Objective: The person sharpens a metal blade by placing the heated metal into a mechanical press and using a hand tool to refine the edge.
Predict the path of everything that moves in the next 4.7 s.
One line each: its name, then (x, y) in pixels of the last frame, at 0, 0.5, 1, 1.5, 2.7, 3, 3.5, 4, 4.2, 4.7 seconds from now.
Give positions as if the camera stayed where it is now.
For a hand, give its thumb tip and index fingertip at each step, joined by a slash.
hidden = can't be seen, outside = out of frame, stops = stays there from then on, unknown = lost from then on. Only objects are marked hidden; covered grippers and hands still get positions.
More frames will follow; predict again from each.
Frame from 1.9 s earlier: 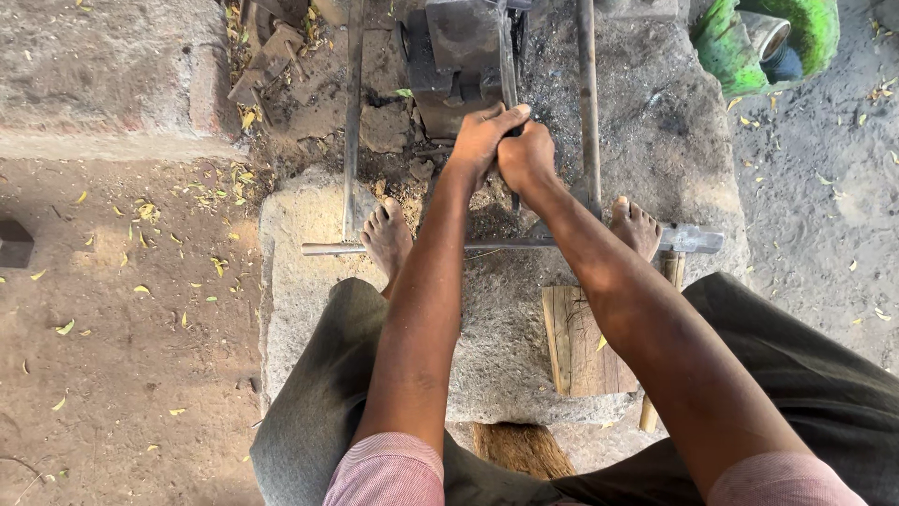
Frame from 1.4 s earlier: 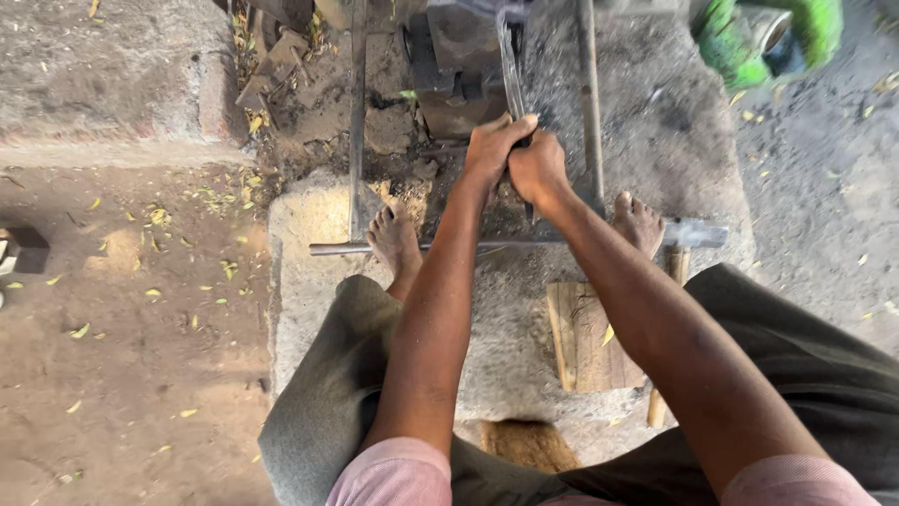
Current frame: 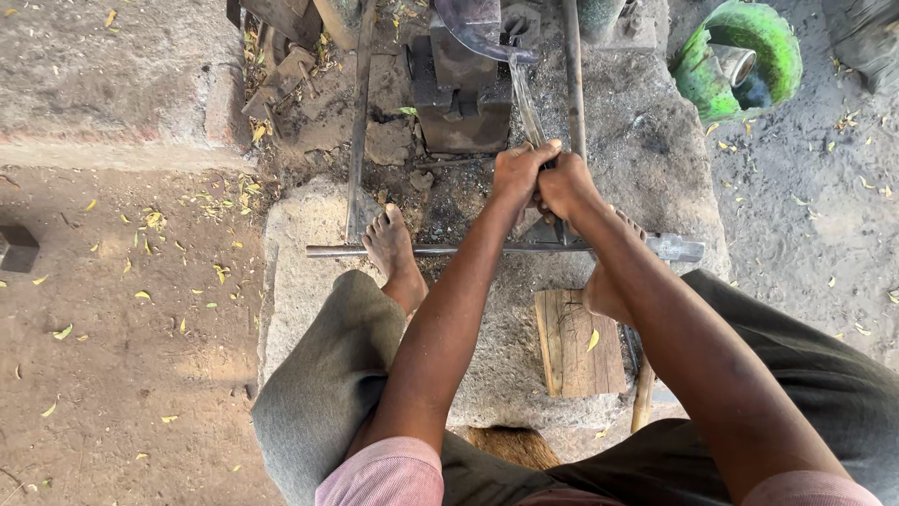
long metal tongs: (530, 118) (525, 121) (512, 109) (496, 98) (509, 77) (525, 85) (535, 95) (552, 118) (542, 116) (519, 90)
curved metal sickle blade: (469, 37) (465, 36) (468, 27) (478, 29) hidden hidden hidden (497, 26) (496, 23) (497, 8)
left hand: (554, 145)/(550, 160) (547, 150)/(542, 165) (530, 138)/(513, 140) (512, 132)/(495, 133) (519, 101)/(518, 115) (536, 110)/(536, 120) (548, 123)/(547, 134) (573, 145)/(572, 156) (560, 148)/(555, 163) (530, 116)/(528, 129)
right hand: (539, 168)/(536, 184) (534, 176)/(530, 186) (515, 162)/(514, 170) (497, 153)/(495, 158) (501, 123)/(503, 129) (516, 132)/(519, 138) (526, 148)/(527, 154) (557, 172)/(557, 174) (546, 171)/(544, 179) (509, 137)/(512, 144)

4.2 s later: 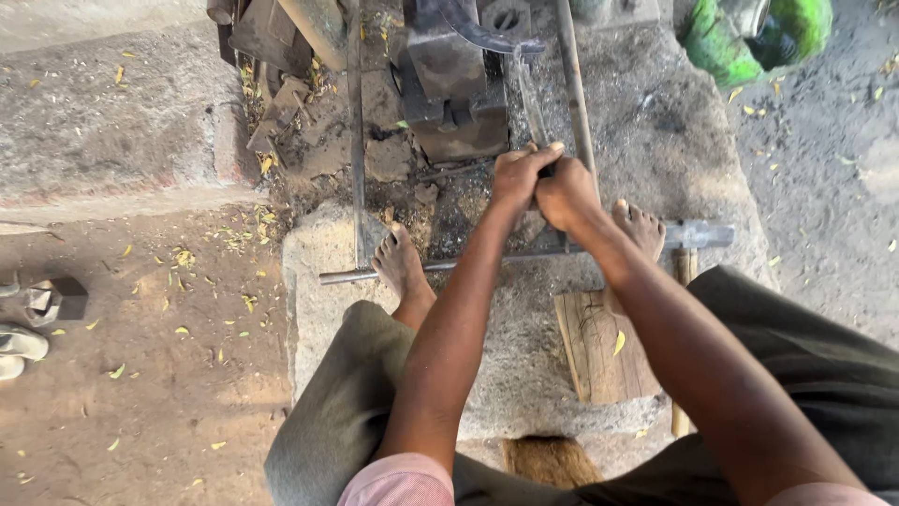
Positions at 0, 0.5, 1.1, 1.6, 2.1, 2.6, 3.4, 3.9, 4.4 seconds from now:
long metal tongs: (534, 118) (506, 94) (511, 114) (516, 127) (487, 125) (450, 134) (455, 117) (431, 146) (420, 175)
curved metal sickle blade: (472, 29) (471, 13) (454, 29) (440, 43) (421, 42) (416, 47) (423, 43) (417, 57) (419, 77)
left hand: (557, 149)/(554, 164) (522, 120)/(522, 133) (533, 142)/(536, 151) (543, 154)/(540, 168) (497, 142)/(510, 145) (482, 145)/(482, 154) (469, 133)/(481, 145) (451, 155)/(460, 167) (430, 184)/(438, 190)
right hand: (544, 176)/(544, 183) (501, 145)/(506, 150) (519, 169)/(523, 177) (536, 183)/(535, 188) (509, 197)/(507, 200) (483, 223)/(487, 210) (492, 189)/(495, 199) (467, 227)/(472, 233) (438, 254)/(447, 261)

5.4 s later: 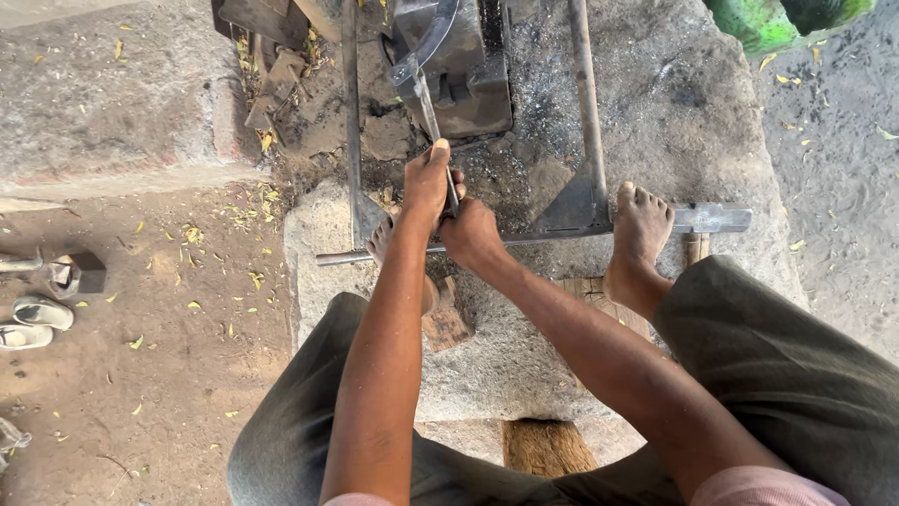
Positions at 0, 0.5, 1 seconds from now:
long metal tongs: (433, 129) (445, 113) (448, 100)
left hand: (443, 146)/(450, 148) (454, 123)/(464, 136) (459, 107)/(467, 126)
right hand: (447, 220)/(451, 226) (466, 202)/(464, 201) (478, 180)/(476, 185)

